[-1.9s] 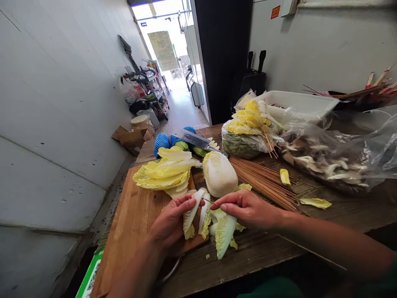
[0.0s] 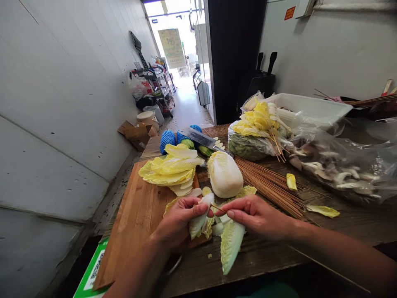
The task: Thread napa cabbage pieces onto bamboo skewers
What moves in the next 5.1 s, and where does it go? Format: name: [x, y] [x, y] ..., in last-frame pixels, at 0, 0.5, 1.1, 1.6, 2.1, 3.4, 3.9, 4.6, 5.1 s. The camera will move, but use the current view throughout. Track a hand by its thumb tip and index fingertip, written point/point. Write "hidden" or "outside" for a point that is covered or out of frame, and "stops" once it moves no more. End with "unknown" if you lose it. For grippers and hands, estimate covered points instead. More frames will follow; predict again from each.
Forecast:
bamboo skewer: [287, 245] [285, 249] [289, 243] [289, 246] [285, 250] [270, 230] [287, 166] [276, 185] [282, 173]
long pale cabbage piece: [231, 245] [232, 252] [235, 260] [235, 261] [232, 259] [223, 232] [257, 154] [240, 171] [251, 156]
frilly pale cabbage piece: [199, 218] [202, 221] [202, 222] [202, 223] [203, 224] [209, 232] [247, 144] [234, 162] [244, 148]
narrow white cabbage piece: [246, 193] [246, 193] [246, 193] [246, 193] [246, 193] [246, 193] [246, 193] [248, 215] [230, 194]
left hand: [208, 208]/[208, 213] [211, 212]/[213, 219] [210, 211]/[214, 218] [211, 212]/[214, 216] [212, 216]/[216, 221] [220, 217]/[224, 221] [227, 221]/[231, 216] [235, 234]/[243, 229] [211, 197]/[213, 186]
right hand: [225, 216]/[212, 221] [224, 219]/[210, 224] [226, 219]/[212, 221] [228, 221]/[211, 221] [224, 222]/[214, 228] [227, 224]/[248, 234] [282, 154]/[281, 171] [257, 167]/[258, 179] [275, 152]/[276, 169]

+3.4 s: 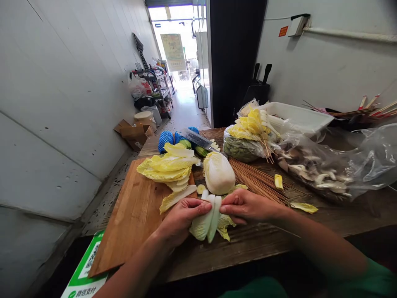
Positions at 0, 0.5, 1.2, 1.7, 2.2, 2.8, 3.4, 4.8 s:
bamboo skewer: [254, 217] [270, 163] [261, 179] [266, 169] [266, 182] [246, 213] [247, 210] [259, 223]
long pale cabbage piece: [215, 219] [246, 152] [231, 167] [241, 154] [228, 183] [213, 217] [217, 224] [223, 229]
frilly pale cabbage piece: [203, 220] [238, 144] [227, 159] [236, 147] [222, 172] [205, 208] [209, 214] [213, 221]
narrow white cabbage piece: [238, 189] [238, 189] [237, 206] [222, 186] [191, 185] [188, 203] [196, 198] [195, 199]
left hand: [213, 207]/[216, 212] [219, 214]/[223, 210] [226, 226]/[233, 222] [205, 190]/[208, 181] [177, 177]/[182, 157] [201, 184]/[204, 175] [196, 191]/[200, 185] [198, 189]/[201, 199]
right hand: [218, 212]/[236, 222] [266, 153]/[265, 167] [246, 164]/[247, 175] [261, 151]/[262, 166] [247, 173]/[243, 180] [220, 190]/[217, 200] [218, 196]/[216, 202] [218, 202]/[211, 205]

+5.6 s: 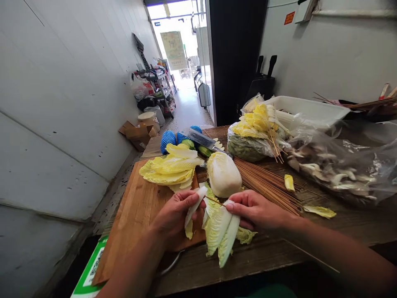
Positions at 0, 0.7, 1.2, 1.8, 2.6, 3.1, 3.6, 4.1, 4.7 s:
bamboo skewer: [270, 232] [273, 238] [269, 244] [268, 236] [268, 232] [265, 235] [263, 237] [258, 220] [266, 169]
long pale cabbage piece: [229, 236] [228, 242] [223, 245] [225, 236] [236, 250] [234, 250] [224, 251] [221, 216] [244, 162]
frilly pale cabbage piece: [216, 228] [215, 230] [211, 232] [214, 230] [219, 244] [217, 243] [211, 238] [210, 219] [234, 155]
narrow white cabbage piece: [194, 209] [195, 211] [199, 216] [200, 216] [200, 215] [201, 217] [200, 221] [197, 213] [228, 150]
left hand: [200, 196]/[202, 204] [203, 200]/[205, 209] [209, 202]/[211, 214] [210, 204]/[212, 210] [208, 201]/[212, 206] [211, 206]/[216, 209] [213, 205]/[216, 214] [205, 201]/[211, 203] [213, 211]/[215, 204]
right hand: [225, 206]/[233, 220] [223, 207]/[229, 222] [220, 208]/[223, 223] [215, 208]/[216, 217] [216, 210]/[210, 211] [215, 210]/[210, 217] [212, 206]/[221, 211] [226, 208]/[233, 225] [262, 160]/[258, 173]

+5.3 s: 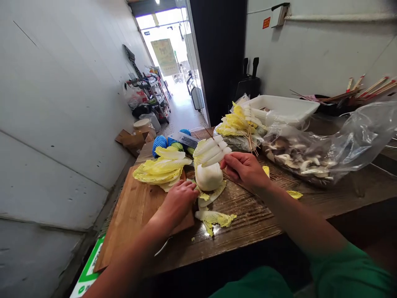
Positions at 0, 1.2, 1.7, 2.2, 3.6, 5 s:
bamboo skewer: [231, 165] [218, 186] [215, 199] [214, 187] [220, 206] [222, 208]
long pale cabbage piece: [216, 158] [207, 169] [201, 192] [200, 188] [196, 210] [194, 210]
frilly pale cabbage piece: [210, 152] [196, 165] [191, 190] [196, 180] [188, 209] [187, 210]
narrow white cabbage piece: [205, 147] [190, 163] [184, 184] [191, 172] [181, 207] [180, 208]
tapered pale cabbage piece: [200, 193] [177, 189] [192, 217] [171, 202] stops
left hand: [202, 197]/[205, 200] [170, 199]/[165, 183] [181, 223]/[183, 204] [166, 198]/[171, 193] [170, 187]/[175, 187] [171, 189]/[176, 190]
right hand: [225, 157]/[222, 169] [204, 183]/[207, 193] [201, 204]/[211, 210] [207, 188]/[209, 200] [200, 197]/[203, 208] [199, 196]/[204, 207]

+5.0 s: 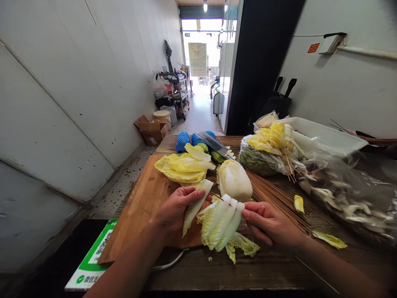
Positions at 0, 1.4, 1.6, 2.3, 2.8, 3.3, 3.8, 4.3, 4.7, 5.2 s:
bamboo skewer: [270, 237] [267, 241] [266, 241] [259, 231] [283, 215] [252, 234] [216, 223] [187, 237] [220, 208] [217, 218]
long pale cabbage piece: [231, 227] [229, 231] [229, 231] [227, 224] [249, 196] [204, 218] [217, 172] [156, 185] [195, 190] [170, 196]
frilly pale cabbage piece: [221, 223] [220, 227] [220, 227] [217, 221] [245, 185] [199, 207] [215, 161] [153, 176] [189, 178] [164, 186]
narrow white cabbage piece: [213, 219] [212, 220] [212, 220] [211, 218] [240, 174] [190, 198] [212, 151] [149, 166] [181, 167] [160, 177]
tapered pale cabbage piece: [195, 205] [200, 208] [200, 207] [202, 212] [235, 164] [181, 191] [207, 140] [147, 157] [167, 158] [152, 169]
left hand: [206, 193]/[209, 195] [210, 197]/[213, 200] [211, 198]/[215, 199] [211, 198]/[215, 199] [206, 199]/[190, 168] [193, 211]/[198, 192] [222, 251]/[213, 212] [188, 233]/[187, 217] [193, 228]/[187, 210] [198, 199]/[218, 198]
right hand: [240, 211]/[240, 226] [240, 212]/[239, 226] [239, 212]/[240, 227] [238, 212]/[243, 225] [258, 199]/[248, 194] [262, 241]/[246, 231] [221, 245]/[210, 230] [195, 257]/[179, 241] [230, 221]/[219, 220] [225, 250]/[216, 253]

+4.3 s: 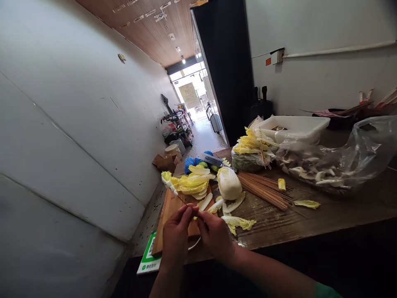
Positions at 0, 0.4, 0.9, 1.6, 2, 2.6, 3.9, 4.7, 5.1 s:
bamboo skewer: [194, 212] [211, 196] [207, 199] [211, 206] [212, 201] [217, 210] [245, 247] [262, 251] [272, 249]
long pale cabbage piece: [173, 189] [194, 189] [181, 193] [199, 198] [202, 203] [203, 211] [236, 250] [253, 251] [268, 248]
frilly pale cabbage piece: [171, 185] [189, 183] [177, 188] [196, 192] [202, 193] [201, 200] [226, 260] [240, 256] [251, 249]
narrow white cabbage piece: [168, 180] [184, 178] [174, 185] [194, 186] [200, 187] [199, 194] [217, 258] [233, 252] [243, 246]
tapered pale cabbage piece: [166, 176] [176, 175] [170, 182] [192, 179] [198, 181] [194, 190] [208, 259] [224, 251] [233, 245]
left hand: [192, 208]/[193, 204] [196, 207]/[194, 202] [198, 193]/[208, 191] [204, 199]/[201, 194] [210, 200]/[212, 198] [209, 198]/[209, 197] [218, 256]/[226, 252] [236, 247]/[240, 261] [228, 230]/[240, 223]
right hand: [199, 220]/[190, 215] [217, 201]/[213, 204] [212, 213]/[212, 219] [216, 224]/[215, 228] [215, 208]/[211, 212] [219, 218]/[216, 223] [250, 251]/[245, 265] [260, 253]/[267, 266] [272, 251]/[260, 249]

